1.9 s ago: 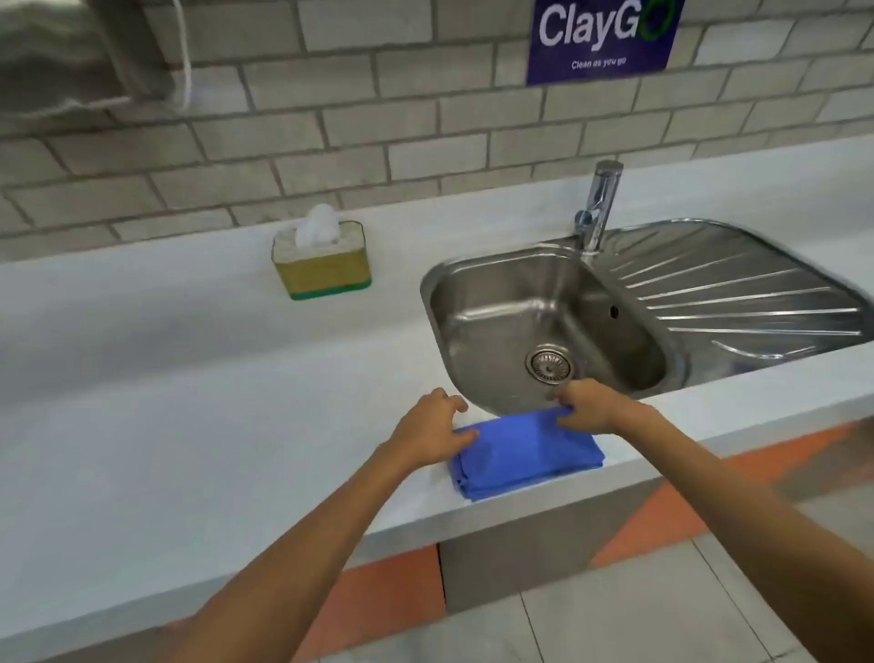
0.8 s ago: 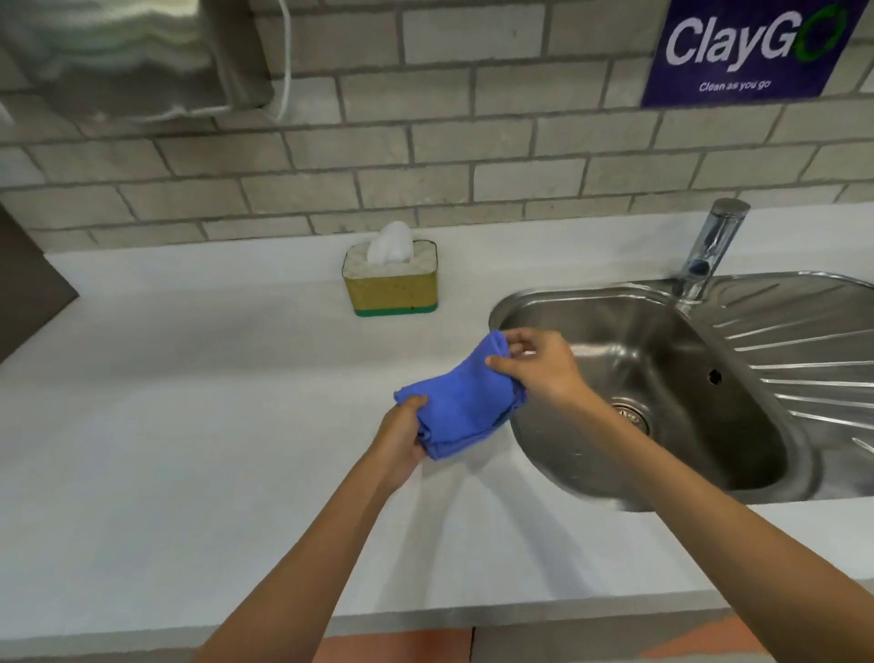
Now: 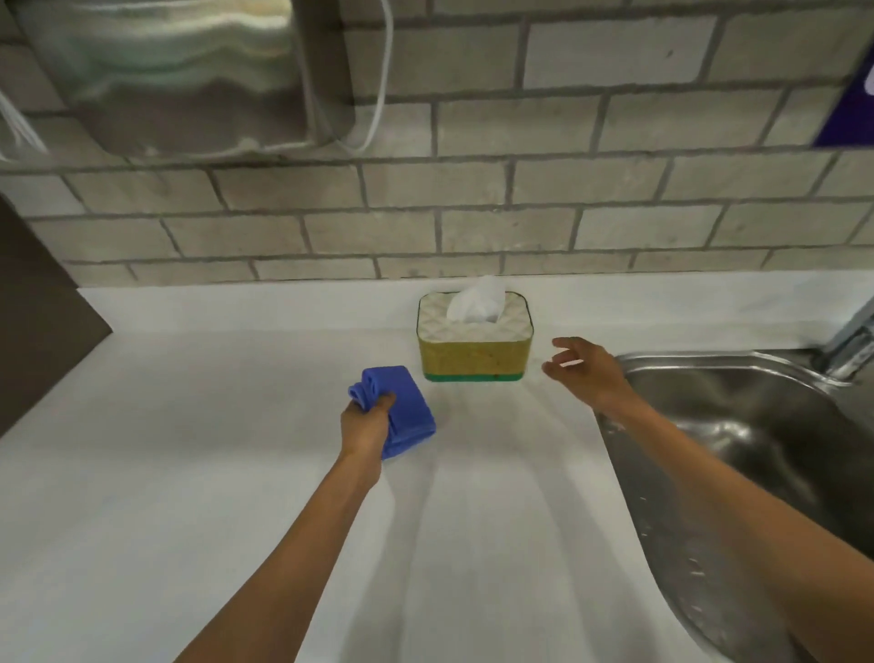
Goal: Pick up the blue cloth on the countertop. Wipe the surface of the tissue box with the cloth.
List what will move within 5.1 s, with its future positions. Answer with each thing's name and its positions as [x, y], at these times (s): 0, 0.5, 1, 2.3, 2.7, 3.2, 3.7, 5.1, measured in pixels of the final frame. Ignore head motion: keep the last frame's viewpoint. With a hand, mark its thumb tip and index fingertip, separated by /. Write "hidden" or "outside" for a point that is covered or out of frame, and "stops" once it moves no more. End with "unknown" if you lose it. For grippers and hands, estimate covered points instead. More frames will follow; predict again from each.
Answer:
blue cloth: [396, 407] [404, 349] [394, 394] [384, 409] [474, 391] [476, 390] [444, 383] [399, 435]
yellow and green tissue box: [474, 336] [474, 335] [475, 384] [481, 413] [479, 403] [477, 398] [483, 397] [469, 430]
left hand: [391, 394]/[385, 389] [402, 344]/[401, 343] [394, 384]/[394, 387] [380, 397]/[388, 410] [499, 413]/[488, 373] [526, 414]/[487, 379] [472, 392]/[449, 362] [408, 443]/[406, 408]
right hand: [540, 365]/[549, 344] [522, 352]/[523, 333] [521, 398]/[540, 361] [527, 460]/[530, 366] [526, 450]/[525, 366] [528, 446]/[527, 362] [526, 452]/[527, 363] [515, 494]/[516, 398]

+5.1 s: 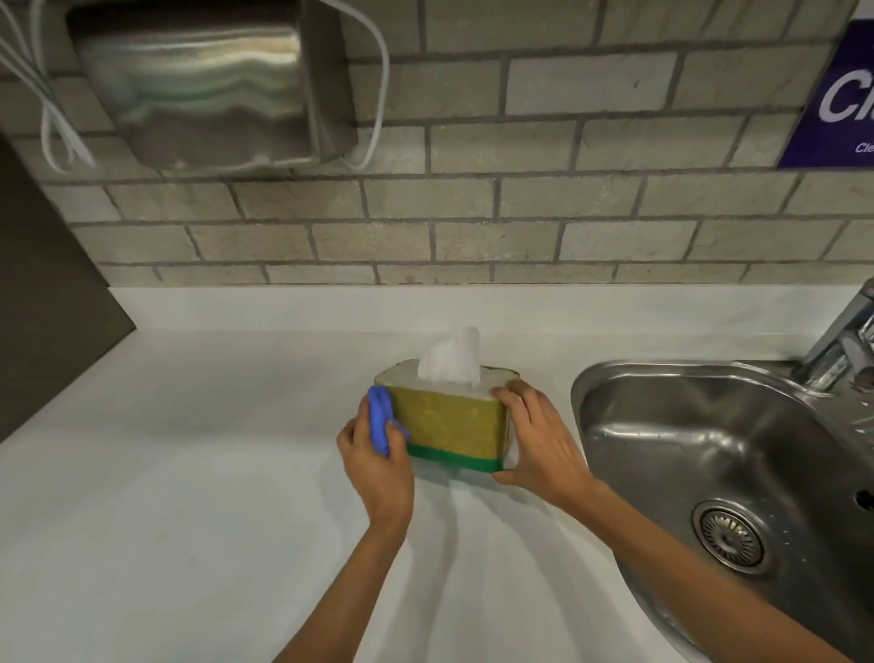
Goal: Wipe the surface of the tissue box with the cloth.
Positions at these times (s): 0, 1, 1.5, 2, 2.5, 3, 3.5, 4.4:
blue cloth: [382, 418] [401, 493] [434, 495] [377, 447] [439, 521] [389, 452] [390, 451] [380, 378]
yellow and green tissue box: [447, 417] [445, 437] [448, 436] [456, 441] [457, 431] [474, 430] [470, 430] [461, 390]
left hand: [390, 425]/[389, 394] [394, 465]/[401, 467] [435, 450]/[436, 468] [377, 422]/[376, 431] [422, 482]/[435, 496] [392, 427]/[387, 430] [391, 422]/[388, 416] [388, 362]/[386, 350]
right hand: [488, 478]/[492, 390] [504, 466]/[514, 415] [526, 438]/[512, 405] [517, 479]/[499, 453] [498, 361]/[490, 362] [545, 416]/[539, 414] [539, 421]/[526, 414] [501, 436]/[514, 344]

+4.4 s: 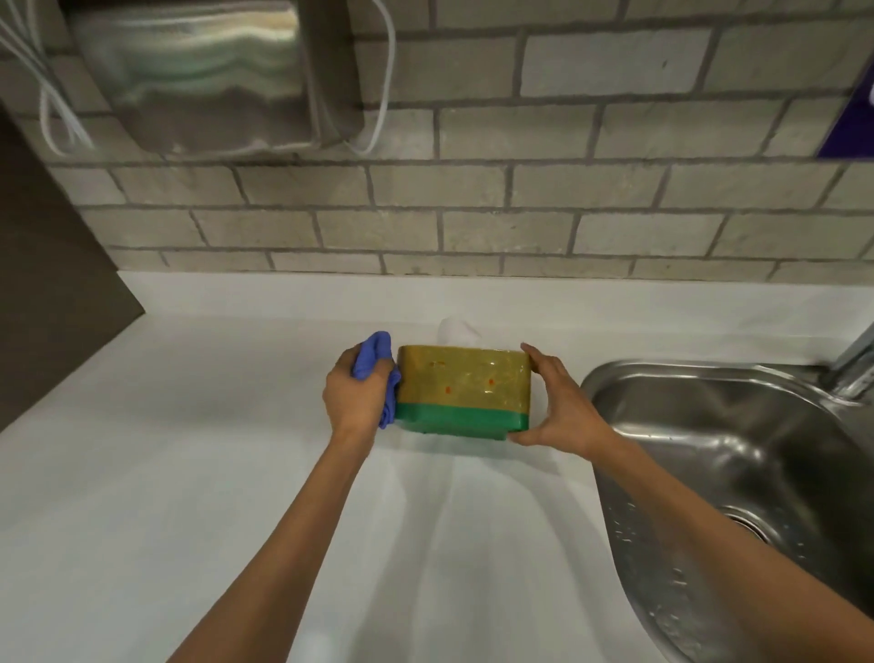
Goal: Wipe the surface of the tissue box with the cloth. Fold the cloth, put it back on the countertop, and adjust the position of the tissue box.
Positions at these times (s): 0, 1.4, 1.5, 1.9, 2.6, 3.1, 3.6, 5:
blue cloth: [378, 375] [486, 376] [485, 395] [492, 390] [407, 369] [394, 429] [395, 439] outside
yellow and green tissue box: [463, 390] [461, 381] [463, 384] [467, 384] [469, 389] [480, 421] [481, 426] [481, 436]
left hand: [387, 358]/[386, 346] [507, 399]/[507, 351] [499, 427]/[503, 387] [509, 424]/[516, 379] [418, 387]/[406, 348] [397, 413]/[401, 410] [397, 428]/[396, 423] outside
right hand: [503, 438]/[520, 343] [503, 432]/[518, 351] [508, 433]/[518, 351] [512, 433]/[522, 351] [508, 440]/[519, 357] [514, 453]/[557, 370] [511, 470]/[553, 401] outside

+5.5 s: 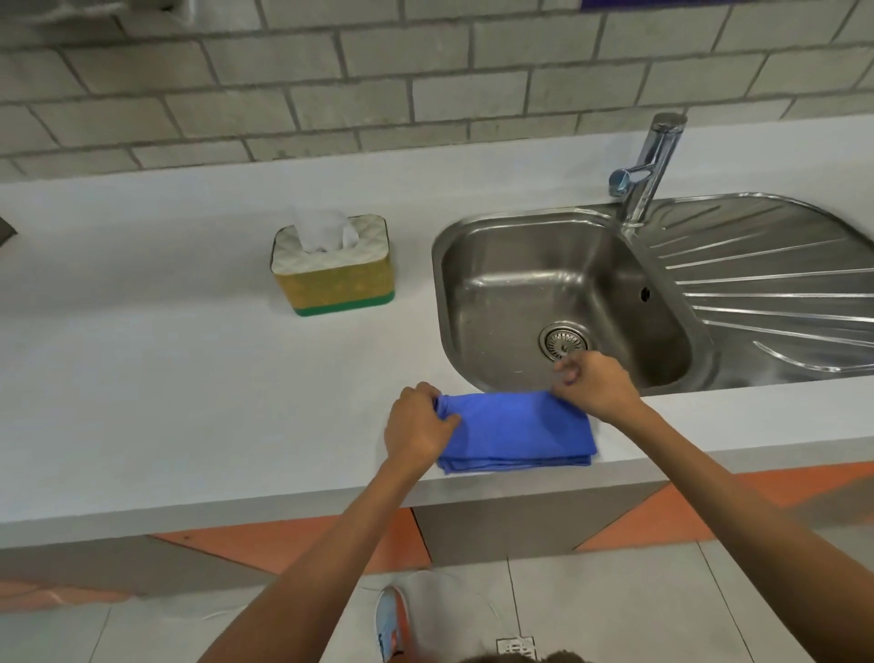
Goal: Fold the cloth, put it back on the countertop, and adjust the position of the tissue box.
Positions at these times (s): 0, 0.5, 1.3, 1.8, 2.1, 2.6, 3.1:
blue cloth: [516, 431] [538, 451] [538, 451] hidden hidden hidden hidden
yellow and green tissue box: [333, 265] [333, 265] [316, 240] [316, 236] [312, 224] [315, 202] [315, 200]
left hand: [453, 410]/[438, 398] [320, 311]/[325, 309] [264, 210]/[276, 218] [275, 257]/[288, 261] [257, 216]/[263, 216] [258, 166]/[282, 186] [261, 163]/[285, 182]
right hand: [556, 388]/[553, 374] [422, 252]/[427, 249] [369, 223]/[363, 241] [366, 191]/[366, 198] [361, 199]/[364, 202] [345, 199]/[362, 197] [343, 195]/[361, 193]

